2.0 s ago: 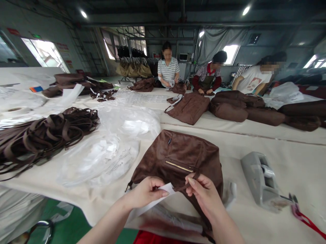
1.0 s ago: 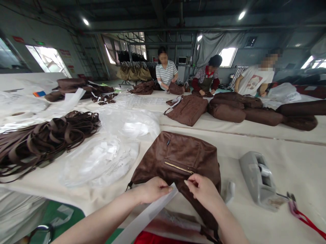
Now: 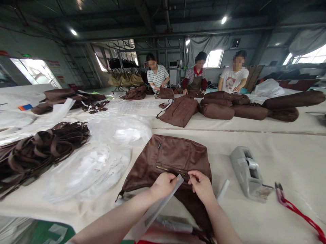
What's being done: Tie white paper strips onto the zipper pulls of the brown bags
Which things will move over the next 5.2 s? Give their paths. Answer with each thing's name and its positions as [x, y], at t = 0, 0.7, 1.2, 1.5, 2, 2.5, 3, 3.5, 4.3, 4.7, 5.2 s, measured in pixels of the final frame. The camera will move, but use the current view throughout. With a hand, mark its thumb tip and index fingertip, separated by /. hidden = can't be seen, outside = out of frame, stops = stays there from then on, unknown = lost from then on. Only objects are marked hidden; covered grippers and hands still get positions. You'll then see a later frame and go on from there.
long white paper strip: [158, 208] [164, 204] [162, 208] [161, 207] [159, 210] [160, 224] [167, 207] [154, 212] [160, 204] [160, 200] [159, 201]
left hand: [180, 178]/[174, 189] [179, 177]/[176, 189] [183, 176]/[181, 185] [179, 173]/[179, 180] [175, 176]/[176, 180] [177, 179]/[178, 182] [181, 177]/[179, 183] [175, 178]/[177, 184] [176, 176]/[176, 181] stops
right hand: [191, 176]/[188, 174] [186, 179]/[182, 178] [185, 181]/[182, 181] [180, 178]/[179, 185] [178, 176]/[176, 181] [180, 172]/[178, 181] [177, 171]/[179, 182] [177, 171]/[177, 181] [264, 180]/[260, 181] [266, 178]/[263, 181] [268, 196]/[266, 200]

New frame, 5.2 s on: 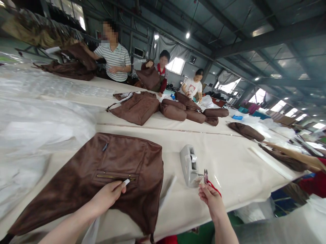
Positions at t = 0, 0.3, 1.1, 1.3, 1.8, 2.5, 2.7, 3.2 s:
long white paper strip: [92, 230] [89, 239] outside outside outside outside outside outside
piece of clear tape: [200, 184] [199, 186] [126, 191] [126, 190] hidden hidden hidden hidden
left hand: [127, 184]/[122, 193] [127, 185]/[121, 195] [122, 192]/[123, 201] [124, 186]/[122, 199] [125, 203]/[121, 210] [117, 210]/[125, 197] [120, 210]/[125, 205] [124, 206]/[122, 209]
right hand: [201, 185]/[199, 187] [200, 186]/[200, 190] [123, 194]/[125, 201] [123, 195]/[123, 201] [125, 202]/[124, 209] [133, 189]/[128, 209] [128, 200]/[129, 209] [127, 196]/[128, 208]

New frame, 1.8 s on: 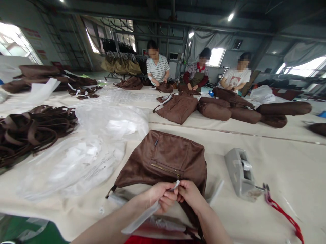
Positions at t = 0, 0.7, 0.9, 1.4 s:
long white paper strip: [148, 214] [155, 235] [154, 237] [152, 223]
left hand: [176, 187]/[174, 192] [170, 191]/[174, 183] [172, 192]/[175, 190] [176, 190]/[176, 191]
right hand: [175, 187]/[175, 192] [182, 178]/[178, 194] [179, 185]/[179, 194] [178, 182]/[178, 192]

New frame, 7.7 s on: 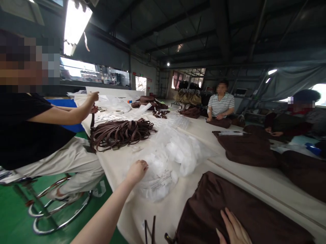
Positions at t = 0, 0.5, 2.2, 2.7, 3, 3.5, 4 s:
brown leather bag: [234, 217] [234, 217] [234, 217] [234, 217] [234, 217] [237, 227] [238, 228]
left hand: [146, 168]/[148, 170] [151, 156]/[151, 159] unknown
right hand: [218, 230]/[222, 210] [219, 232]/[222, 213] [224, 232]/[224, 212] [224, 231]/[224, 211] [227, 233]/[225, 213] outside outside

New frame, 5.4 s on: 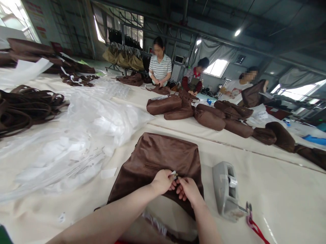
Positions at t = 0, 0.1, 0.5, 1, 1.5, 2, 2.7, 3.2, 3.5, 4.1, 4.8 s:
piece of clear tape: hidden hidden hidden hidden hidden hidden hidden hidden [242, 216] [177, 178] [174, 179]
left hand: [175, 176]/[176, 182] [174, 177]/[176, 182] [172, 176]/[175, 179] [172, 176]/[174, 180] [171, 175]/[175, 176] [174, 180]/[176, 178] [171, 177]/[173, 180] [171, 177]/[173, 179] [171, 178]/[173, 180] [169, 179]/[173, 173] [171, 179]/[174, 179]
right hand: [178, 178]/[176, 185] [176, 178]/[175, 185] [176, 176]/[176, 180] [180, 171]/[177, 177] [175, 175]/[175, 180] [176, 174]/[179, 183] [232, 192]/[232, 190] unknown

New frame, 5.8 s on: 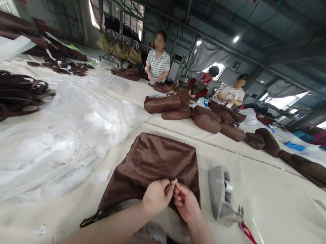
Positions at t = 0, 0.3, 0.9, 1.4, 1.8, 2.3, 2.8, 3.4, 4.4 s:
left hand: [172, 185]/[170, 191] [171, 185]/[175, 185] [168, 187]/[172, 187] [168, 186]/[172, 188] [171, 177]/[175, 178] [177, 177]/[177, 178] [177, 178]/[177, 177] [175, 172]/[177, 169] [166, 149]/[166, 150]
right hand: [177, 184]/[175, 186] [176, 185]/[176, 189] [175, 183]/[173, 188] [174, 185]/[171, 187] [173, 187]/[174, 194] [178, 186]/[175, 188] [181, 179]/[178, 180] [181, 185]/[178, 181] [176, 179]/[175, 175]

